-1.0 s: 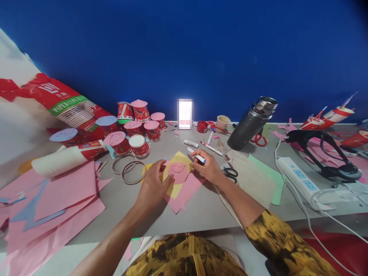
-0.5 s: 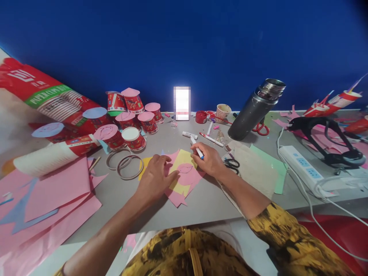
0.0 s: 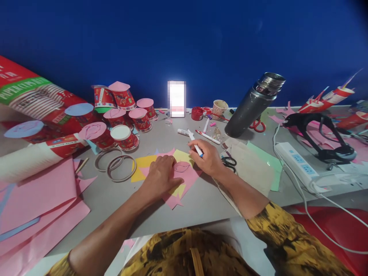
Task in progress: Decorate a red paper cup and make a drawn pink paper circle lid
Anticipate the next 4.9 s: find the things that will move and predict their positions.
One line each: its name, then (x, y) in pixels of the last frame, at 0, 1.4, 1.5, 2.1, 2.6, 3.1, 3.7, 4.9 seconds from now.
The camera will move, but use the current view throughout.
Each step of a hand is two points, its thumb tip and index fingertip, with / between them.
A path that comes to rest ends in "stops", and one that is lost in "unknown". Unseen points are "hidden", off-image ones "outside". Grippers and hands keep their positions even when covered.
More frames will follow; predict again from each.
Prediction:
pink paper circle with drawing: (182, 169) (174, 158) (174, 158) (176, 167) stops
white marker with blue end: (195, 145) (198, 147) (200, 149) (199, 152) (187, 163) (183, 167) (182, 168) (197, 164)
left hand: (178, 177)/(174, 170) (170, 162)/(169, 153) (169, 162)/(169, 154) (163, 173)/(167, 161) (171, 181)/(176, 179) (170, 181)/(175, 177) stops
right hand: (192, 151)/(188, 146) (194, 149)/(191, 149) (194, 149)/(193, 151) (190, 149)/(191, 154) (181, 164)/(180, 165) (178, 168)/(176, 168) (177, 168)/(175, 169) (209, 146)/(208, 143)

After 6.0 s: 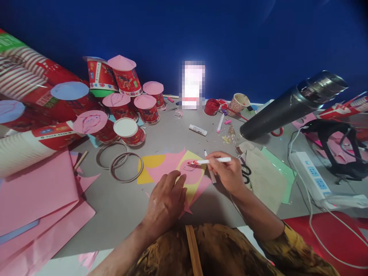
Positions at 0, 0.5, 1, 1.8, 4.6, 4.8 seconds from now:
white marker with red tip: (210, 161) (204, 169) (203, 168) (207, 164) (227, 95) (223, 96)
right hand: (209, 158)/(207, 162) (201, 168)/(199, 170) (200, 167)/(198, 170) (205, 162)/(203, 167) (220, 93)/(222, 99) (217, 95)/(222, 100)

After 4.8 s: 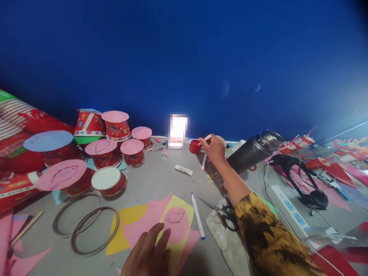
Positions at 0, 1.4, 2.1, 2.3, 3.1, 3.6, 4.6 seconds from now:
white marker with red tip: (205, 139) (191, 218) (189, 218) (193, 213) (189, 217) stops
right hand: (201, 137)/(205, 141) (188, 216)/(187, 221) (185, 218)/(185, 220) (189, 214)/(189, 216) (184, 218)/(184, 221) (189, 215)/(188, 218) (186, 216)/(185, 219)

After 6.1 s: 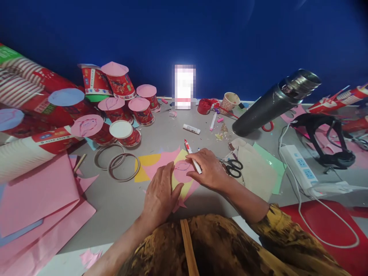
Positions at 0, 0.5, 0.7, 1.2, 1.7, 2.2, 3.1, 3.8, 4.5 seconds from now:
pink paper circle with drawing: (183, 171) (184, 172) (185, 170) (189, 166) (181, 156) stops
white marker with red tip: (193, 156) (193, 156) (196, 153) (206, 149) (219, 144) (214, 149) (202, 159) (194, 163) (193, 163)
left hand: (178, 180)/(174, 164) (179, 180)/(176, 164) (176, 179)/(174, 165) (188, 172)/(182, 169) (184, 161)/(180, 163) (182, 162)/(176, 164) (178, 179)/(184, 168) (177, 180)/(184, 171) (178, 180)/(185, 172)
right hand: (186, 173)/(185, 160) (189, 161)/(185, 158) (193, 159)/(188, 154) (200, 156)/(200, 150) (218, 143)/(211, 143) (211, 148)/(207, 149) (196, 157)/(195, 158) (189, 163)/(186, 162) (187, 164)/(185, 162)

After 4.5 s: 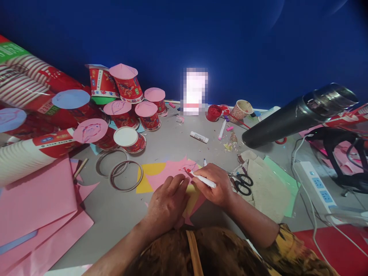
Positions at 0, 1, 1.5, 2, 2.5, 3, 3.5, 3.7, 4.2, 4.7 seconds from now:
white marker with red tip: (201, 178) (202, 177) (206, 177) (202, 178) (204, 177) (203, 177) (202, 177) (205, 175) stops
right hand: (194, 178)/(192, 175) (195, 177)/(194, 176) (199, 176)/(198, 176) (195, 177)/(194, 176) (197, 176)/(195, 175) (196, 175)/(195, 176) (196, 175)/(195, 175) (198, 174)/(198, 174) (198, 174)/(198, 174) (201, 173)/(201, 173)

